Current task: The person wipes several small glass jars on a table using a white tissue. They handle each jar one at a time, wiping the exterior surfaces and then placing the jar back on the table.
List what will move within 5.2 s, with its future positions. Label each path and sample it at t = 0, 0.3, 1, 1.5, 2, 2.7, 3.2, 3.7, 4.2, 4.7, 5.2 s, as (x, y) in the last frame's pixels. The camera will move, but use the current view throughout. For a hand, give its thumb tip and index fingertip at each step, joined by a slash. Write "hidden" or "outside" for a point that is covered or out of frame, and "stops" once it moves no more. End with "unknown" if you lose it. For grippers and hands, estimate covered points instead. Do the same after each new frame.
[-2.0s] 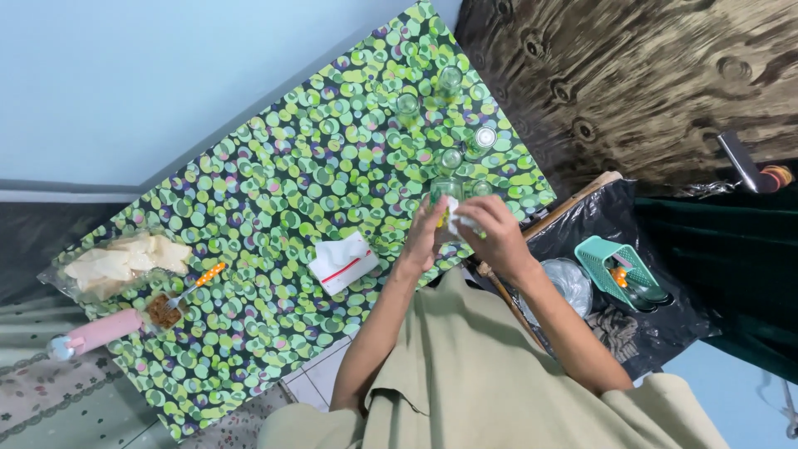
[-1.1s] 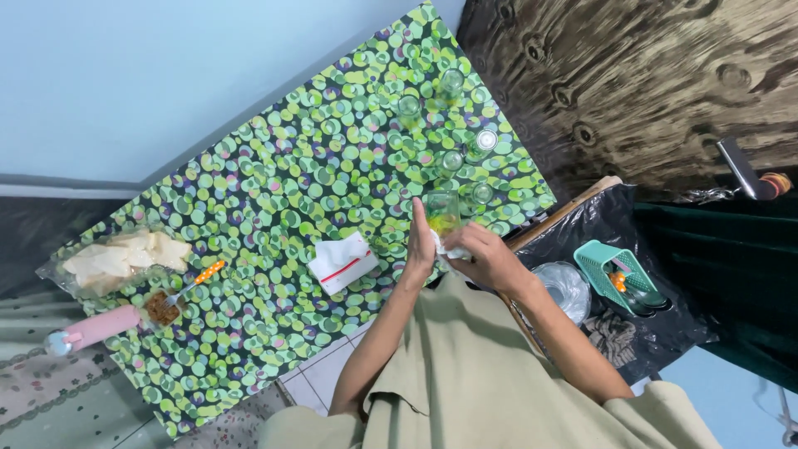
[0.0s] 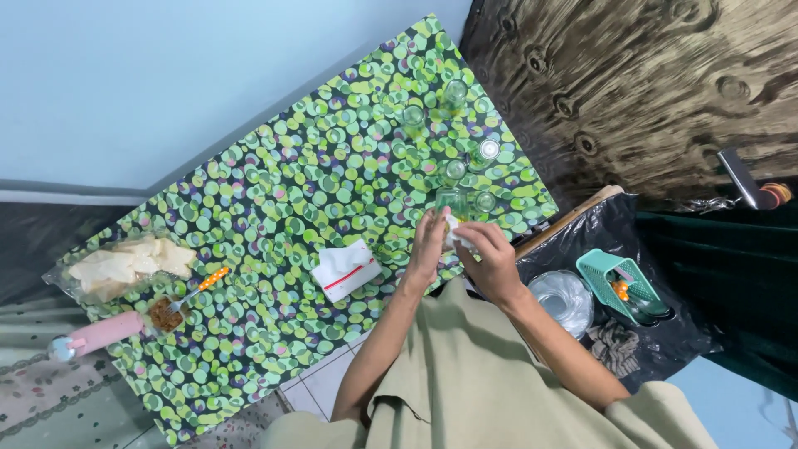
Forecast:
clear glass jar with yellow flower print: (451, 218) (453, 222) (447, 232) (445, 236) (446, 232) (442, 231) (443, 233) (444, 232) (439, 230) (444, 232) (438, 222)
crumpled white tissue: (455, 233) (471, 218) (449, 248) (465, 215) (455, 250) (454, 248) (458, 239) (465, 218) (466, 242) (466, 219) (458, 234)
left hand: (448, 209)/(450, 210) (456, 208)/(456, 201) (438, 193)/(427, 204) (452, 211)/(449, 213) (444, 208)/(446, 217) (463, 200)/(439, 205) (448, 202)/(429, 204) (462, 227)/(450, 202) (445, 214)/(448, 204) (456, 222)/(454, 211) (443, 207)/(447, 207)
right hand: (461, 241)/(453, 228) (473, 228)/(471, 213) (450, 253)/(444, 242) (467, 219)/(464, 212) (454, 253)/(451, 245) (454, 250)/(450, 240) (458, 243)/(452, 231) (467, 223)/(461, 215) (461, 245)/(456, 239) (466, 219)/(462, 213) (458, 236)/(453, 228)

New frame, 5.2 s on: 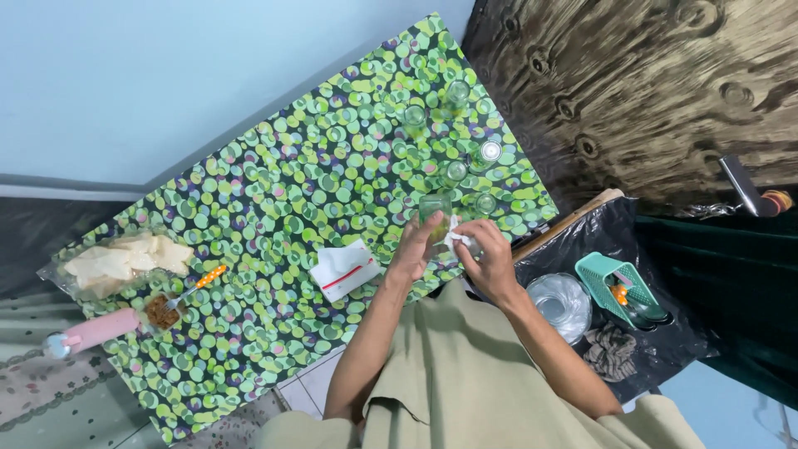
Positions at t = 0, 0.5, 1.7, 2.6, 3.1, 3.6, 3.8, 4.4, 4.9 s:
clear glass jar with yellow flower print: (438, 224) (443, 237) (436, 236) (437, 217) (425, 215) (448, 225) stops
crumpled white tissue: (458, 237) (465, 244) (462, 240) (465, 236) (485, 223) (476, 233) (485, 230) (477, 232) (462, 230)
left hand: (443, 210)/(447, 210) (451, 216)/(454, 214) (433, 200)/(446, 209) (457, 200)/(419, 201) (417, 196)/(425, 192) (442, 212)/(429, 201) (450, 231)/(441, 216) (433, 212)/(429, 212) (441, 217)/(434, 215)
right hand: (458, 240)/(453, 231) (462, 248)/(459, 238) (457, 238)/(454, 237) (458, 232)/(457, 227) (488, 221)/(483, 211) (468, 234)/(461, 213) (477, 231)/(465, 213) (488, 245)/(499, 215) (476, 241)/(476, 228)

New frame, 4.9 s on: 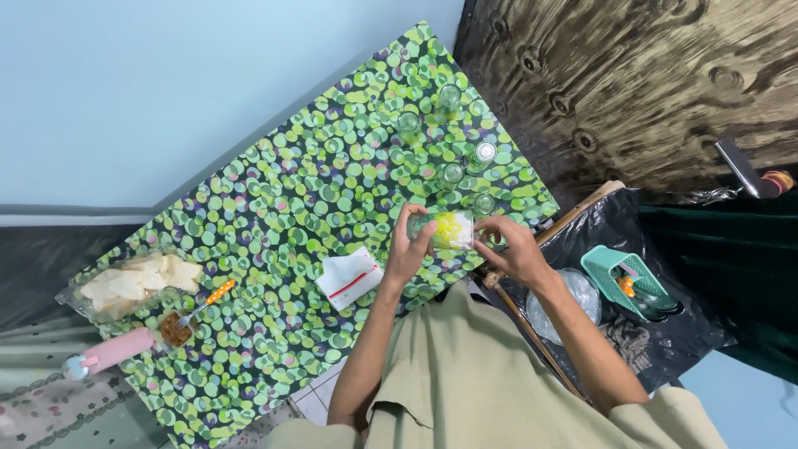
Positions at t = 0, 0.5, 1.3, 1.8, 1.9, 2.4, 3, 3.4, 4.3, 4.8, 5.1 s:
clear glass jar with yellow flower print: (445, 229) (447, 234) (446, 237) (448, 237) (448, 239) (453, 243) (450, 252) stops
crumpled white tissue: (459, 229) (457, 234) (462, 238) (454, 240) (455, 241) (460, 245) (457, 256) (464, 260) stops
left hand: (436, 217)/(430, 216) (441, 222)/(435, 220) (432, 223)/(432, 221) (440, 224)/(437, 223) (442, 225)/(438, 222) (446, 234)/(440, 228) (441, 247)/(439, 236) (448, 252)/(445, 237) (454, 256)/(439, 231) (450, 254)/(443, 235) (451, 259)/(444, 240)
right hand: (473, 239)/(473, 226) (473, 248)/(463, 247) (468, 246)/(466, 227) (471, 249)/(465, 237) (471, 248)/(467, 244) (465, 251)/(453, 250) (461, 262)/(443, 247) (465, 263)/(459, 272) (469, 265)/(453, 255) (468, 267)/(446, 261) (475, 269)/(451, 252)

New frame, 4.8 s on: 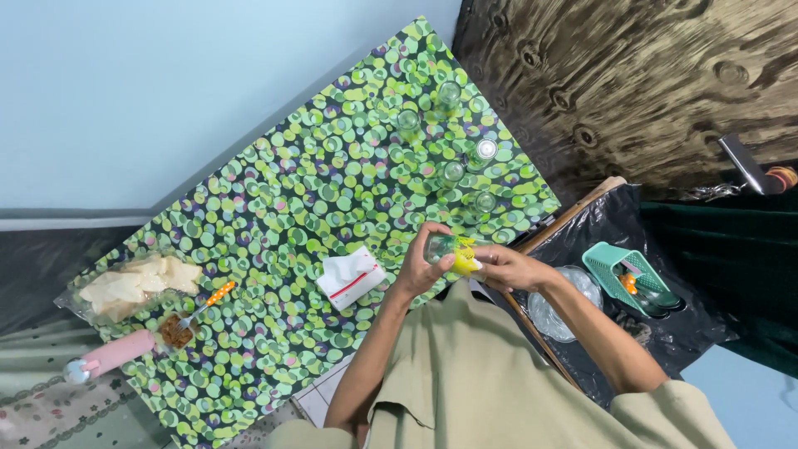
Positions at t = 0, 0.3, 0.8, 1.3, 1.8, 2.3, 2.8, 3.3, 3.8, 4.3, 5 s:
clear glass jar with yellow flower print: (458, 254) (457, 255) (459, 245) (460, 243) (457, 242) (453, 242) (448, 251) (448, 246) (445, 248) (443, 243) (451, 260)
crumpled white tissue: (470, 263) (472, 264) (466, 249) (466, 247) (457, 248) (456, 247) (451, 257) (452, 250) (461, 253) (464, 248) (461, 261)
left hand: (453, 253)/(446, 234) (455, 259)/(447, 239) (445, 222)/(449, 222) (449, 243)/(451, 218) (425, 223)/(438, 221) (430, 214)/(440, 217) (427, 212)/(440, 219) (433, 228)/(442, 216) (426, 235)/(432, 228) (428, 243)/(431, 225) (424, 254)/(439, 243)
right hand: (472, 267)/(449, 261) (479, 269)/(454, 252) (484, 250)/(469, 248) (473, 251)/(457, 234) (465, 253)/(454, 248) (460, 252)/(453, 253) (455, 262)/(439, 251) (460, 250)/(441, 236) (471, 254)/(459, 249) (469, 251)/(457, 243) (462, 268)/(442, 269)

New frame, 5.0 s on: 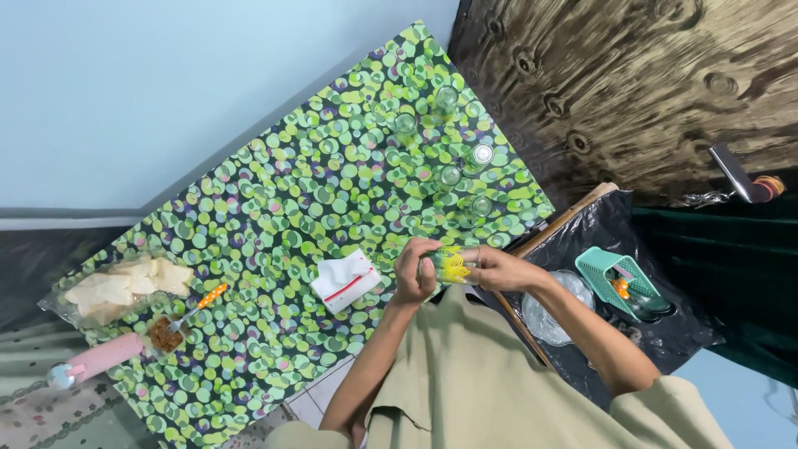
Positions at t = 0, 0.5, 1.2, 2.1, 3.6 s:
clear glass jar with yellow flower print: (450, 264) (452, 259) (452, 256) (419, 241) (410, 164)
crumpled white tissue: (459, 266) (460, 263) (456, 254) (482, 234) (483, 140)
left hand: (423, 258)/(438, 247) (433, 263)/(443, 246) (430, 243)/(443, 236) (393, 225)/(407, 227) (423, 173)/(417, 151)
right hand: (460, 272)/(440, 273) (467, 264)/(449, 260) (460, 252)/(452, 257) (493, 235)/(479, 220) (476, 139)/(483, 135)

